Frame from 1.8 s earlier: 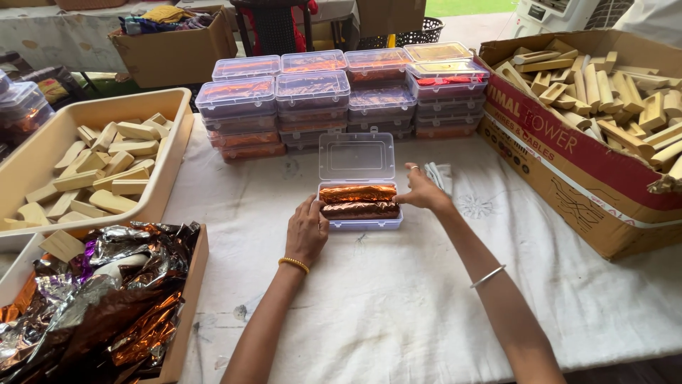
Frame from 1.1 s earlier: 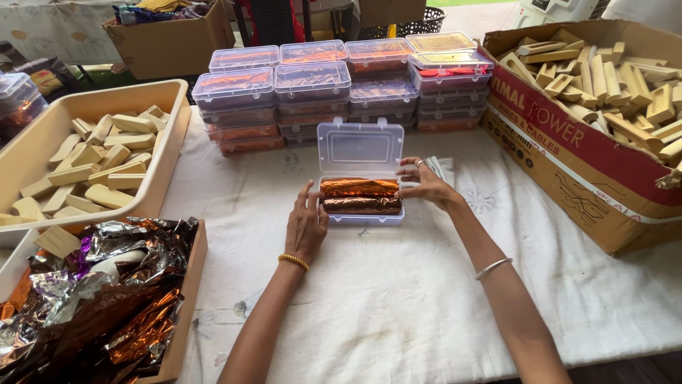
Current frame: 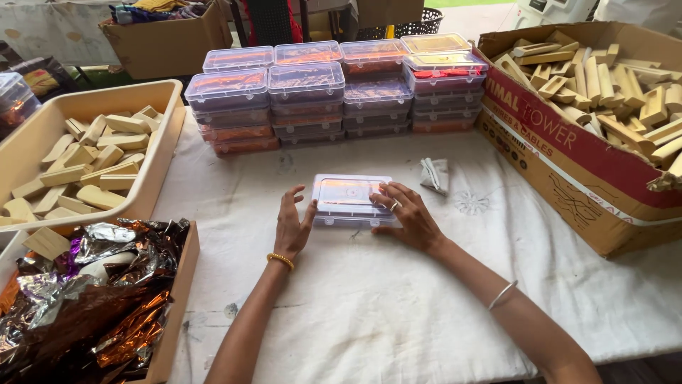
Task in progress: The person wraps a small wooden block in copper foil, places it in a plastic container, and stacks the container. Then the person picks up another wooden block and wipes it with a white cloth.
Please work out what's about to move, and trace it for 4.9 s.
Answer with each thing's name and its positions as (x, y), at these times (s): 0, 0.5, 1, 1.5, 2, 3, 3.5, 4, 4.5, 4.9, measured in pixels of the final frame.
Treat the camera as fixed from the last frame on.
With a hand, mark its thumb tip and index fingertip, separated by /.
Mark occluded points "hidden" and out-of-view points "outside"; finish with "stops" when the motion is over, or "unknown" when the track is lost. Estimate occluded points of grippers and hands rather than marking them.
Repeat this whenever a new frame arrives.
clear plastic container with foil-wrapped blocks: (353, 199) (351, 199) (353, 195) (352, 198) (357, 185) (372, 75) (373, 70) (390, 79) (378, 92) (378, 172)
left hand: (317, 202)/(302, 187) (317, 208)/(334, 197) (339, 226)/(330, 194) (333, 220)/(329, 195) (339, 198)/(341, 182) (354, 76)/(357, 69) (356, 76)/(358, 64) (370, 103)/(367, 79) (354, 102)/(363, 86) (354, 186)/(367, 169)
right hand: (371, 234)/(374, 195) (375, 229)/(370, 199) (378, 216)/(378, 194) (382, 215)/(385, 189) (382, 207)/(403, 174) (383, 211)/(387, 195) (383, 211)/(386, 200) (384, 211)/(385, 201) (383, 212)/(386, 202) (426, 185)/(418, 176)

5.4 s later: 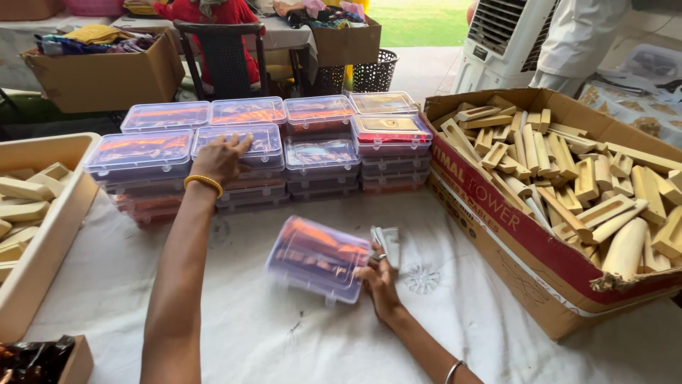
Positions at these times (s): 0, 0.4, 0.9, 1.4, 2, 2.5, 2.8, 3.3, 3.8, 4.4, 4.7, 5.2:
clear plastic container with foil-wrapped blocks: (319, 259) (316, 276) (321, 278) (316, 275) (313, 274) (311, 274) (312, 273) (309, 275) (308, 274) (302, 251) (127, 162) (146, 153)
clear plastic container with foil-wrapped blocks: (239, 147) (305, 143) (324, 134) stops
clear plastic container with foil-wrapped blocks: (141, 155) (141, 155) (141, 155) (141, 155) (148, 150) (153, 127) (188, 122) (245, 139) stops
left hand: (251, 171)/(251, 134) (317, 154)/(323, 141) (362, 149)/(351, 102) (371, 140)/(375, 131) (131, 154)/(81, 163) (119, 120)/(90, 119) (149, 123)/(138, 134) (214, 147)/(185, 152) (184, 178)/(129, 164) (273, 263)/(275, 256) (86, 188)/(91, 184) (116, 154)/(107, 161)
right hand: (360, 271)/(367, 241) (357, 277)/(355, 243) (356, 277)/(354, 245) (353, 275)/(353, 244) (355, 274)/(353, 243) (351, 274)/(351, 242) (351, 273)/(352, 242) (349, 275)/(352, 243) (348, 274)/(350, 242) (355, 261)/(356, 237) (349, 258)/(351, 240) (344, 263)/(342, 248)

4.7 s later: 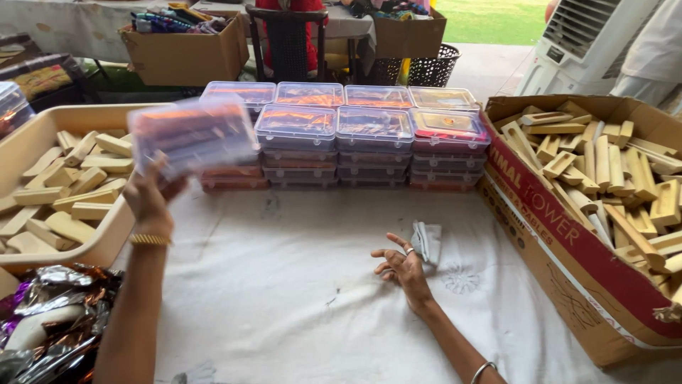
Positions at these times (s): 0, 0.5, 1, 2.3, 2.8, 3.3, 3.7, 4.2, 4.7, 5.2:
clear plastic container with foil-wrapped blocks: (195, 137) (208, 130) (209, 124) (231, 122) stops
left hand: (160, 157)/(163, 153) (183, 129)/(174, 134) (169, 127)/(163, 127) (391, 258)/(365, 225) (407, 284)/(390, 291) (406, 281)/(390, 294) (408, 285)/(389, 297) stops
right hand: (387, 254)/(390, 237) (382, 258)/(381, 243) (383, 259)/(382, 245) (391, 250)/(391, 240) (605, 198)/(629, 196) (615, 185)/(619, 176) (548, 182)/(563, 184) (578, 170)/(587, 175) (570, 183)/(579, 182) (589, 166)/(639, 153)

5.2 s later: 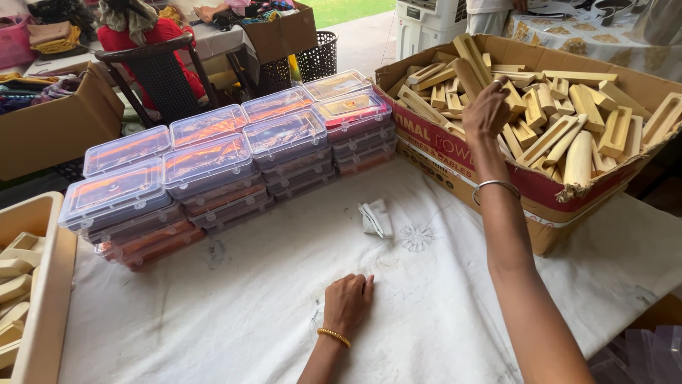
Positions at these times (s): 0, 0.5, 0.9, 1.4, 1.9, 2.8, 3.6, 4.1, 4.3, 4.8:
grooved wooden block: (472, 62) (495, 46) (384, 232) (333, 273) (336, 274) (338, 252) (304, 284) (319, 290) (326, 285) (334, 279)
left hand: (371, 277)/(360, 295) (372, 279)/(362, 299) (374, 278)/(363, 292) (361, 275)/(336, 257) (364, 278)/(342, 261) (344, 260)/(330, 254) (313, 300)/(308, 297) (324, 301)/(311, 295) (331, 296)/(319, 291) (340, 292)/(326, 289)
right hand: (472, 102)/(503, 78) (495, 55)/(545, 56) (476, 112)/(494, 91) (456, 131)/(479, 115) (448, 126)/(472, 129) (435, 121)/(433, 114) (472, 132)/(485, 133) (427, 114)/(425, 92) (440, 122)/(436, 103) (452, 107)/(459, 98)

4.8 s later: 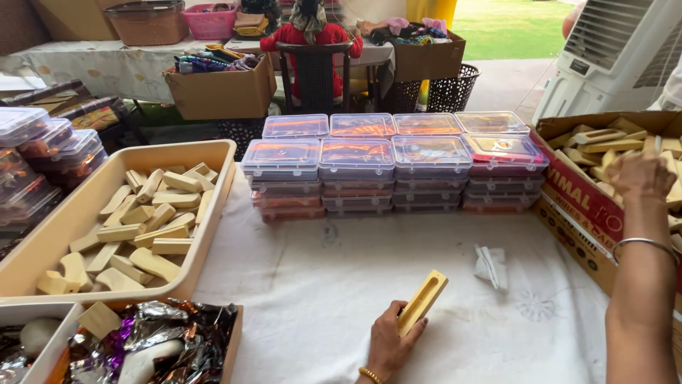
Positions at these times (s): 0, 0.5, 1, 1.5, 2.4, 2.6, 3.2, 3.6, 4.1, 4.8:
grooved wooden block: (420, 304) (372, 279) (360, 291) (384, 289) (393, 302) (387, 304) stops
grooved wooden block: hidden (415, 227) (439, 282) stops
small white cloth: (490, 267) (492, 268) (494, 269) (424, 264) (393, 315) (394, 295) (409, 283) (410, 296) (416, 296) (396, 317)
left hand: (426, 319)/(411, 310) (368, 287)/(380, 279) (357, 300)/(370, 290) (376, 310)/(364, 286) (386, 338)/(378, 308) (380, 328)/(376, 306) (373, 326)/(370, 296) (374, 328)/(369, 300) (375, 329)/(371, 303) (374, 332)/(375, 305)
right hand: (611, 179)/(624, 173) (441, 251)/(441, 246) (464, 280)/(480, 258) (432, 287)/(437, 275) (399, 326)/(392, 312) (399, 305)/(398, 291) (417, 295)/(415, 282) (412, 292)/(406, 283) (428, 292)/(417, 286) (400, 310)/(396, 306)

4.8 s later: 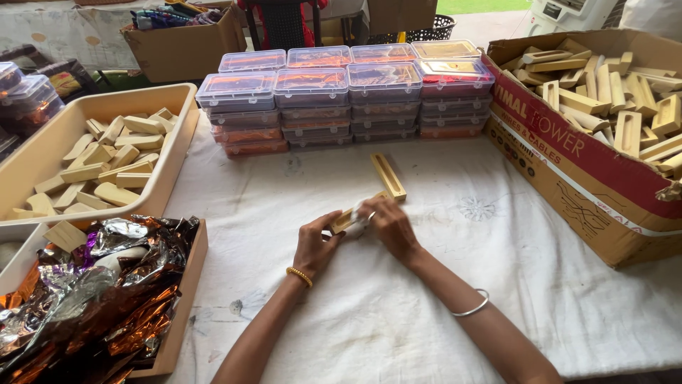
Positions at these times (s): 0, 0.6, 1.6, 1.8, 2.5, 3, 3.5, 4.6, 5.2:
small white cloth: (360, 219) (376, 206) (369, 202) (350, 214) (368, 196) (352, 208) (352, 202) (373, 194) (355, 206)
left hand: (343, 235)/(343, 211) (345, 236)/(344, 211) (345, 230)/(336, 206) (342, 230)/(335, 212) (343, 227)/(334, 205) (342, 224)/(334, 204) (340, 223)/(335, 200) (340, 220)/(335, 199) (345, 227)/(340, 202)
right hand: (364, 214)/(361, 210) (384, 207)/(376, 200) (369, 215)/(374, 192) (354, 232)/(346, 212) (362, 217)/(364, 199) (357, 231)/(352, 211) (360, 214)/(359, 207) (374, 212)/(370, 199) (354, 228)/(352, 217)

